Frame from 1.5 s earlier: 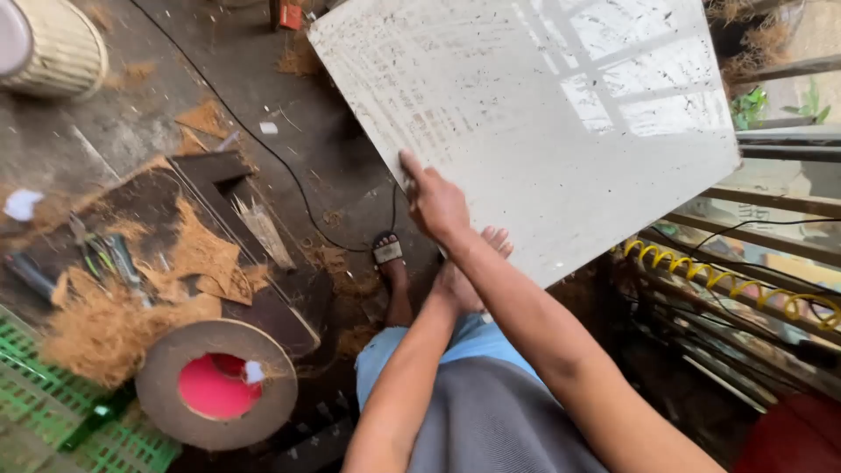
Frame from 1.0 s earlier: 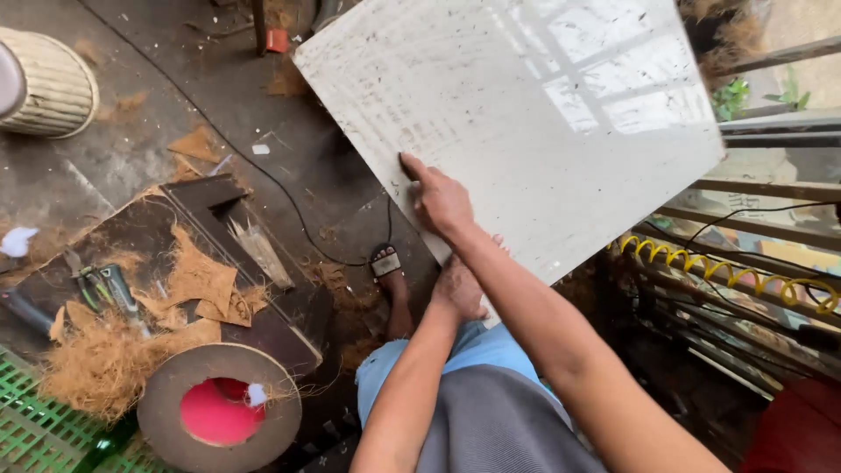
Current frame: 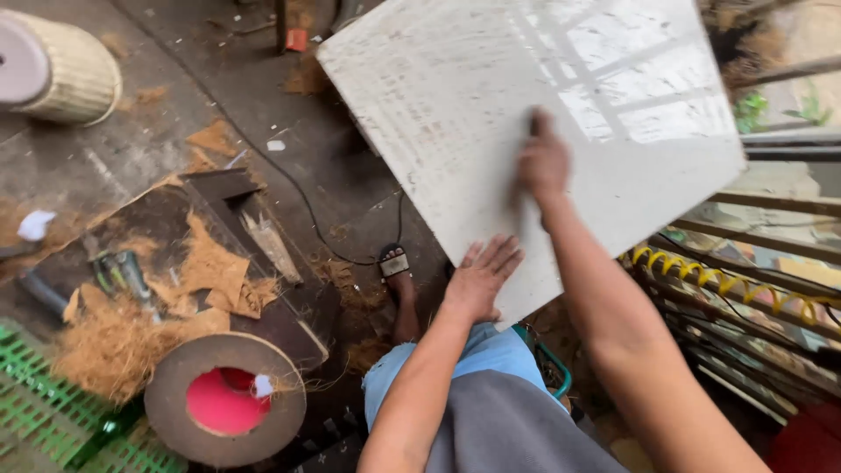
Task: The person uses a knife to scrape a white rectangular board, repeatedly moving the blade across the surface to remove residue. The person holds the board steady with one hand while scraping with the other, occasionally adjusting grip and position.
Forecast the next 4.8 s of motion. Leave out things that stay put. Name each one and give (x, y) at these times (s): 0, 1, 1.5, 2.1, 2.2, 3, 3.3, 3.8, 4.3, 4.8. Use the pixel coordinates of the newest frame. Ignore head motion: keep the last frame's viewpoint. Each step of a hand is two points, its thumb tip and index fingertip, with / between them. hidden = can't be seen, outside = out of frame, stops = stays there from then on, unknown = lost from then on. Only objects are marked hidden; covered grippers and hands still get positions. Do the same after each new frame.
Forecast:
wooden-handled knife: (528, 151) (440, 159) (401, 170) (480, 131) (474, 133) (446, 143) (481, 125) (436, 163) (556, 200) (556, 199)
left hand: (498, 318)/(520, 255) (496, 313)/(505, 262) (499, 313)/(496, 265) (495, 312)/(516, 255) (497, 313)/(512, 259) (497, 311)/(514, 252) (496, 318)/(516, 255) (499, 314)/(508, 260) (514, 279)/(508, 235) (445, 176)/(413, 145)
right hand: (534, 146)/(540, 113) (446, 165)/(440, 124) (401, 178)/(386, 139) (482, 139)/(482, 96) (465, 143)/(462, 102) (451, 150)/(444, 107) (483, 133)/(481, 97) (439, 172)/(432, 131) (552, 169)/(559, 144) (552, 164)/(559, 145)

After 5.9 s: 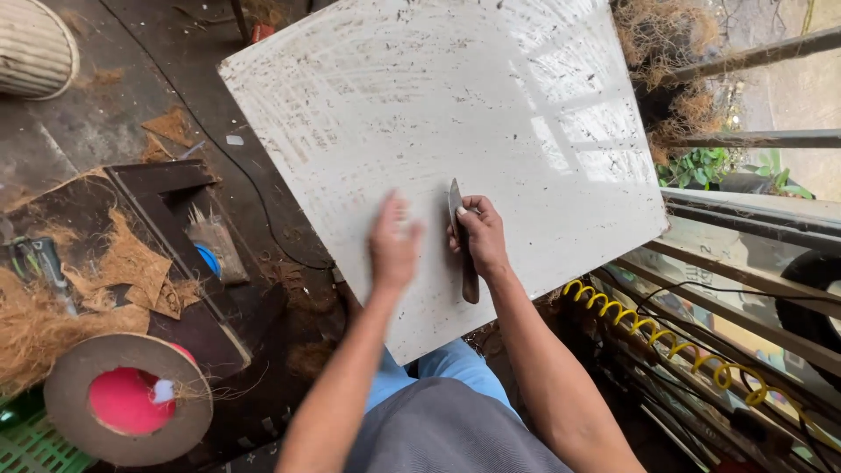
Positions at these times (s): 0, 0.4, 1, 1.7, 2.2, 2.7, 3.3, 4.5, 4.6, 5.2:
wooden-handled knife: (463, 242) (463, 254) (492, 159) (338, 156) (339, 160) (307, 168) (313, 163) (286, 165) (323, 133) (280, 164)
left hand: (420, 222)/(394, 192) (448, 218)/(442, 231) (423, 313)/(417, 257) (401, 338)/(414, 275) (403, 339)/(412, 283) (398, 336)/(407, 280) (403, 336)/(410, 279) (402, 338)/(405, 284) (404, 339)/(414, 276) (408, 334)/(417, 273)
right hand: (460, 209)/(461, 203) (450, 233)/(453, 229) (492, 141)/(497, 113) (344, 172)/(328, 119) (345, 158)/(340, 125) (319, 175)/(291, 131) (321, 167)/(311, 126) (291, 154)/(277, 118) (329, 137)/(317, 94) (285, 164)/(256, 141)

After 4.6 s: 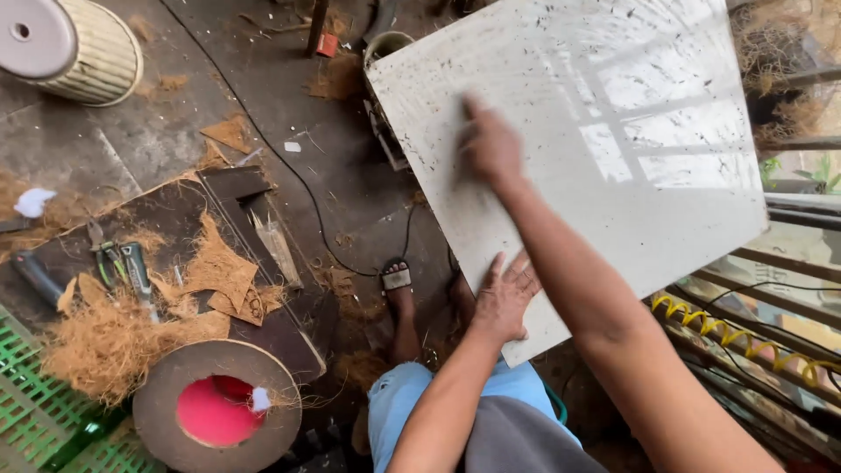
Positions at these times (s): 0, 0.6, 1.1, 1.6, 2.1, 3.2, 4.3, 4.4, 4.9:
wooden-handled knife: (468, 134) (440, 163) (583, 173) (587, 173) (593, 177) (594, 170) (453, 118) (467, 115) (470, 116)
left hand: (533, 338)/(541, 275) (543, 332)/(548, 272) (478, 187)/(445, 140) (506, 197)/(482, 151) (467, 145)/(432, 114) (497, 231)/(478, 190) (531, 241)/(533, 222) (536, 235)/(535, 216) (540, 237)/(542, 208)
right hand: (474, 138)/(467, 96) (445, 163)/(419, 140) (585, 136)/(589, 120) (585, 134)/(588, 117) (592, 139)/(591, 129) (591, 133)/(585, 127) (457, 122)/(450, 82) (473, 127)/(463, 94) (481, 113)/(480, 73)

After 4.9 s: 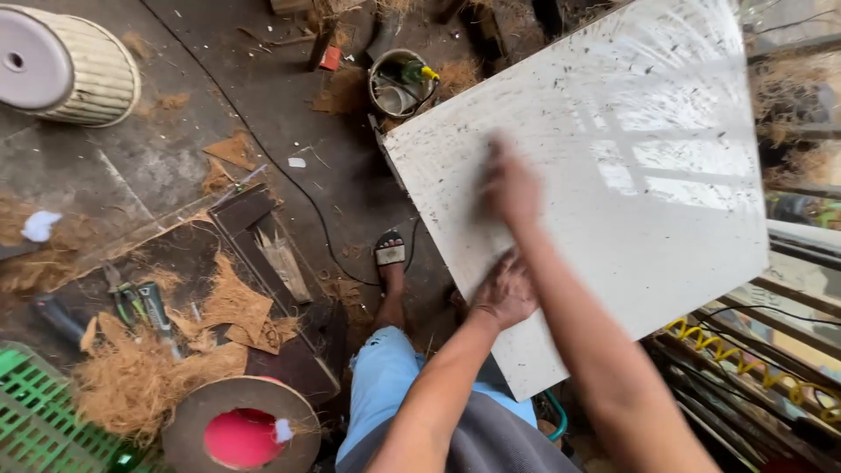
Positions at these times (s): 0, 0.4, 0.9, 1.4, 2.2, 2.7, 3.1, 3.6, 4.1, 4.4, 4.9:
wooden-handled knife: (489, 177) (497, 174) (442, 198) (531, 133) (442, 176) (422, 191) (607, 243) (612, 242) (634, 255) (688, 290) (724, 375)
left hand: (554, 292)/(556, 263) (546, 289)/(554, 267) (552, 289)/(553, 265) (547, 292)/(555, 258) (555, 298)/(560, 267) (544, 293)/(558, 262) (524, 232)/(529, 183) (373, 166)/(336, 127) (513, 233)/(513, 185) (537, 194)/(521, 159) (638, 381)/(681, 385)
right hand: (500, 175)/(499, 136) (504, 173)/(505, 139) (441, 196)/(430, 167) (533, 138)/(533, 111) (450, 183)/(439, 136) (424, 196)/(410, 162) (627, 208)/(638, 194) (631, 208)/(631, 202) (645, 236)/(650, 226) (715, 279)/(715, 276) (749, 362)/(734, 348)

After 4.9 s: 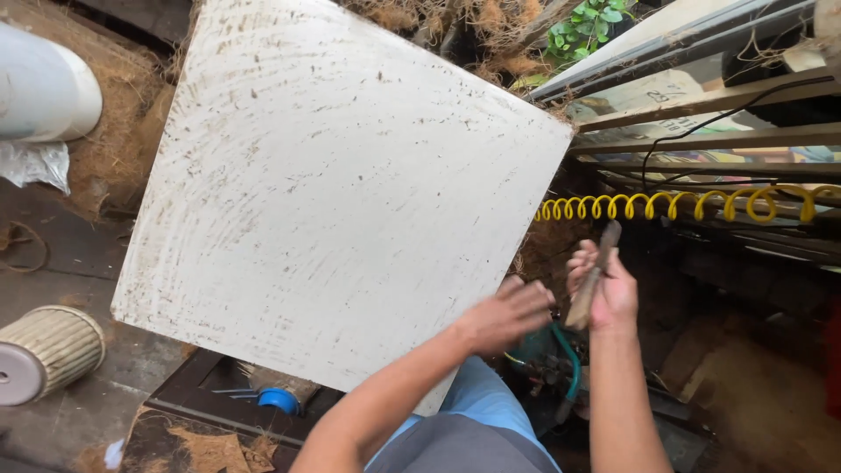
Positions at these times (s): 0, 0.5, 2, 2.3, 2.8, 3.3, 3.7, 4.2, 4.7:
wooden-handled knife: (593, 276) (560, 189) (489, 140) (499, 138) (447, 113) (485, 223) (479, 234) stops
left hand: (521, 334)/(554, 315) (366, 222)/(334, 175) (365, 231)/(338, 181) (336, 234)/(331, 185) (309, 221)/(307, 170) (315, 224)/(315, 173) (462, 179)/(472, 131) (498, 149)/(498, 93) (528, 87)/(488, 100)
right hand: (610, 245)/(585, 240) (557, 211)/(563, 188) (486, 166)/(493, 126) (492, 167)/(508, 128) (435, 145)/(455, 107) (479, 226)/(498, 220) (484, 236)/(481, 229) stops

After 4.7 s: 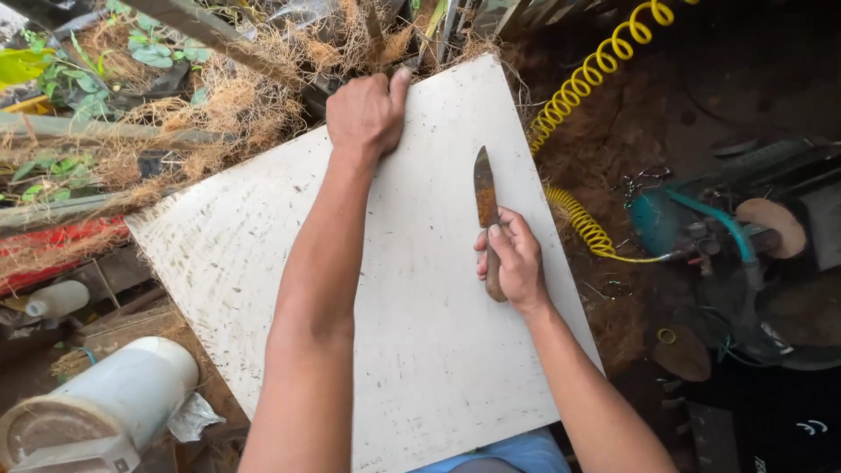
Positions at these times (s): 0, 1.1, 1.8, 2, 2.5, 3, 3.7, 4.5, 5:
wooden-handled knife: (489, 223) (453, 152) (270, 246) (234, 297) (261, 271) (401, 161) (251, 297) (204, 364) (216, 351)
left hand: (403, 66)/(386, 111) (314, 368)/(265, 353) (300, 378)/(260, 370) (292, 392)/(256, 385) (190, 411)/(166, 399) (231, 447)/(215, 429) (242, 449)/(259, 431) (240, 457)/(254, 435) (235, 456)/(249, 446)
right hand: (494, 228)/(487, 212) (465, 180)/(465, 137) (286, 269)/(289, 257) (277, 313)/(239, 290) (279, 283)/(268, 268) (405, 164)/(395, 129) (261, 294)/(229, 277) (243, 354)/(174, 366) (228, 346)/(179, 339)

